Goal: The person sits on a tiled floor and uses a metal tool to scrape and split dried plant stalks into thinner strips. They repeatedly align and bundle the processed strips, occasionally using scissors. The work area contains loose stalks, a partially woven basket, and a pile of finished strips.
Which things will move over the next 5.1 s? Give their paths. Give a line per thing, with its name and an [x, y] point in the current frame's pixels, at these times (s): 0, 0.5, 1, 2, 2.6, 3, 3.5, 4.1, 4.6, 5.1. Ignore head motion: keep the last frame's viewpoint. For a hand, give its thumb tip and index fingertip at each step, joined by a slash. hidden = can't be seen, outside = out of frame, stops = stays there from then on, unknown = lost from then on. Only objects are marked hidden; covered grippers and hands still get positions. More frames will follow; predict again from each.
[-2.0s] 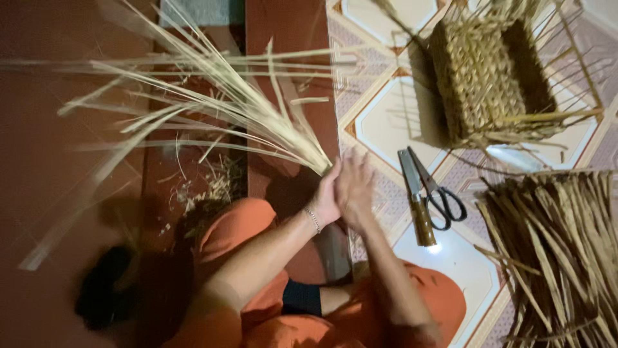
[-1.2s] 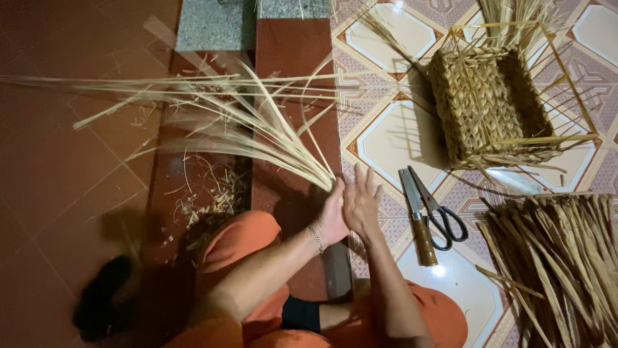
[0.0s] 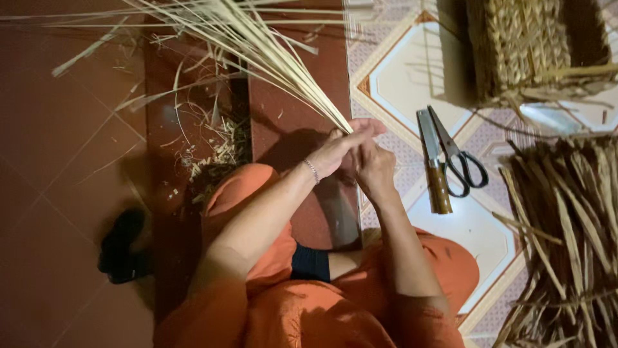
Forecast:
bundle of thin pale plant strips: [280, 70] [265, 86] [269, 86] [272, 77] [291, 62] [300, 63] [290, 77] [298, 103] [286, 108] [264, 98]
left hand: [361, 123]/[376, 125] [328, 102]/[360, 102] [318, 104]/[345, 108] [321, 116]/[339, 120] [337, 122]/[351, 133] [321, 102]/[331, 92] [293, 83]/[313, 67] [308, 92]/[333, 96] [303, 98]/[341, 90] [267, 91]/[303, 76]
right hand: [350, 144]/[355, 142] [325, 141]/[344, 106] [318, 139]/[342, 113] [328, 133]/[325, 120] [338, 137]/[338, 131] [354, 139]/[361, 140] [361, 154]/[358, 166] [365, 146]/[390, 108] [320, 100]/[338, 70] [287, 97]/[299, 71]

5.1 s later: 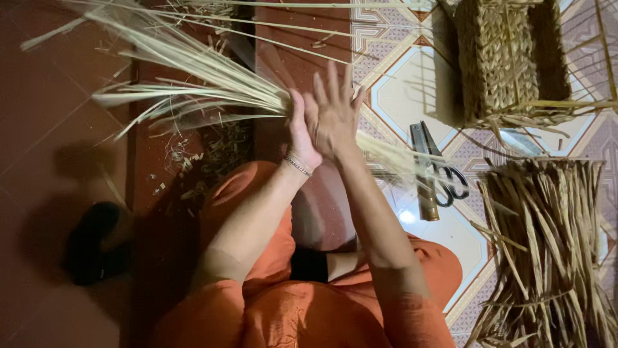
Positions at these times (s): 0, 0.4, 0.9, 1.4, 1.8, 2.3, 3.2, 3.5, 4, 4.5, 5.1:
bundle of thin pale plant strips: [280, 102] [281, 103] [302, 103] [323, 121] [350, 144] [356, 146] [339, 146] [339, 147] [329, 127] [332, 97] [317, 117]
left hand: [288, 95]/[320, 83] [306, 94]/[337, 90] [308, 90]/[345, 88] [300, 95]/[306, 69] [310, 94]/[328, 98] [320, 102]/[348, 96] [299, 99]/[328, 92] [303, 100]/[331, 94] [292, 86]/[329, 97] [333, 104]/[344, 96] [313, 104]/[323, 91]
right hand: [305, 103]/[317, 78] [322, 97]/[327, 71] [353, 173]/[359, 151] [393, 171]/[394, 166] [405, 183]/[413, 168] [328, 111]/[340, 82] [311, 117]/[309, 97] [310, 121]/[311, 94] [347, 137]/[364, 96] [355, 145]/[358, 145] [334, 164]/[335, 158]

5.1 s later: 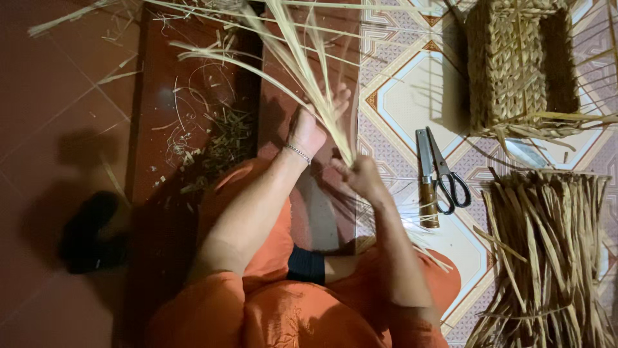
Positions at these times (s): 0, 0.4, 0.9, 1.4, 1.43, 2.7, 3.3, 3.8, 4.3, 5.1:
bundle of thin pale plant strips: [323, 111] [366, 92] [351, 100] [360, 103] [363, 103] [410, 103] [413, 107] [409, 103] [410, 96] [397, 93]
left hand: [321, 97]/[332, 85] [317, 99]/[342, 101] [353, 114]/[364, 106] [358, 121]/[363, 109] [359, 126]/[363, 112] [312, 93]/[308, 105] [367, 161]/[370, 153] [335, 104]/[340, 88] [326, 96]/[328, 107] [357, 130]/[361, 106]
right hand: [338, 160]/[339, 154] [357, 137]/[350, 148] [344, 150]/[343, 150] [358, 156]/[354, 156] [360, 155]/[356, 154] [388, 150]/[388, 145] [388, 148]/[388, 139] [382, 150]/[383, 146] [378, 152]/[377, 148] [372, 152]/[374, 147]

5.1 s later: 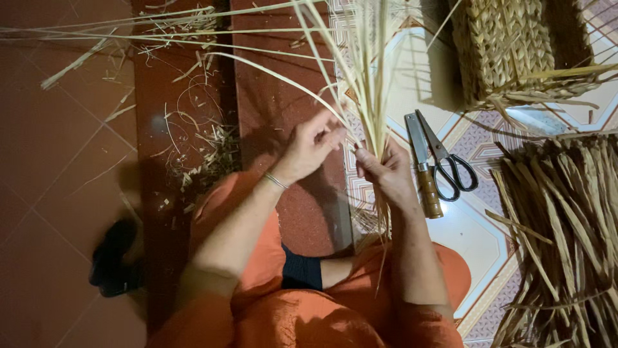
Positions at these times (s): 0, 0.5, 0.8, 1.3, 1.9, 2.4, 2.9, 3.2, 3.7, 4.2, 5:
bundle of thin pale plant strips: [372, 87] [385, 83] [306, 97] [283, 96] [272, 89] [263, 96] [252, 101] [254, 97] [252, 99] [263, 101] [338, 117]
left hand: [340, 131]/[339, 107] [295, 106]/[301, 135] [340, 137]/[355, 129] [283, 85]/[301, 81] [295, 88]/[315, 92] [307, 96]/[331, 86] [280, 96]/[314, 86] [278, 97]/[314, 90] [283, 91]/[316, 81] [292, 91]/[321, 91] [305, 95]/[328, 100]
right hand: [359, 151]/[361, 145] [371, 140]/[367, 140] [344, 150]/[348, 160] [341, 139]/[346, 132] [326, 153]/[332, 138] [327, 137]/[344, 106] [297, 112]/[311, 84] [298, 98]/[306, 80] [297, 101]/[306, 74] [336, 141]/[346, 108] [471, 155]/[471, 143]

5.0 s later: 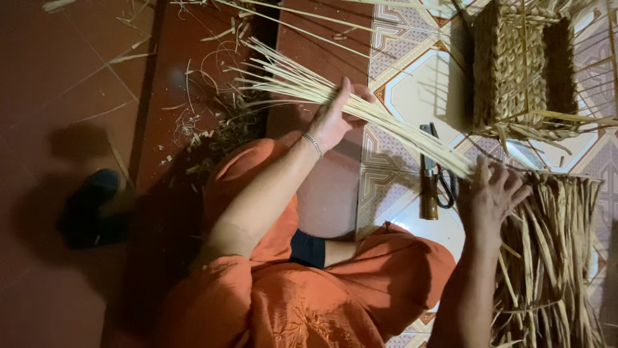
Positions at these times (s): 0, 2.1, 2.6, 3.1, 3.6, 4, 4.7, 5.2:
bundle of thin pale plant strips: [367, 111] [438, 94] [450, 95] [373, 72] [355, 78] [384, 90] [352, 66] [340, 73]
left hand: [342, 81]/[361, 92] [397, 146]/[395, 131] [401, 138]/[403, 126] [381, 103]/[385, 115] [381, 97]/[391, 104] [399, 118]/[408, 122] [370, 68]/[379, 82] [360, 73]/[366, 85]
right hand: [482, 176]/[486, 165] [454, 67]/[464, 55] unknown

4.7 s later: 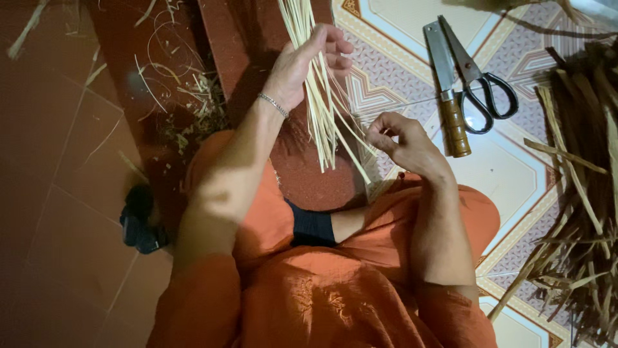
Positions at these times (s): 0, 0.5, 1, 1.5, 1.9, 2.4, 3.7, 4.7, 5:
bundle of thin pale plant strips: [303, 34] [297, 46] [291, 47] [287, 50] [282, 47] [286, 39] [278, 25] [286, 28] [305, 36]
left hand: [321, 29]/[342, 40] [316, 38]/[331, 47] [306, 32]/[322, 43] [294, 28]/[307, 35] [292, 24]/[303, 31] [302, 23]/[305, 29] [303, 27]/[309, 33] [305, 21]/[321, 22] [327, 38]/[343, 36]
right hand: [370, 139]/[372, 136] [376, 128]/[388, 130] [352, 157]/[361, 156] [362, 142]/[360, 145] [325, 166]/[321, 174] [331, 149]/[333, 155] [329, 114]/[333, 110] [383, 126]/[347, 118] [393, 118]/[358, 113]

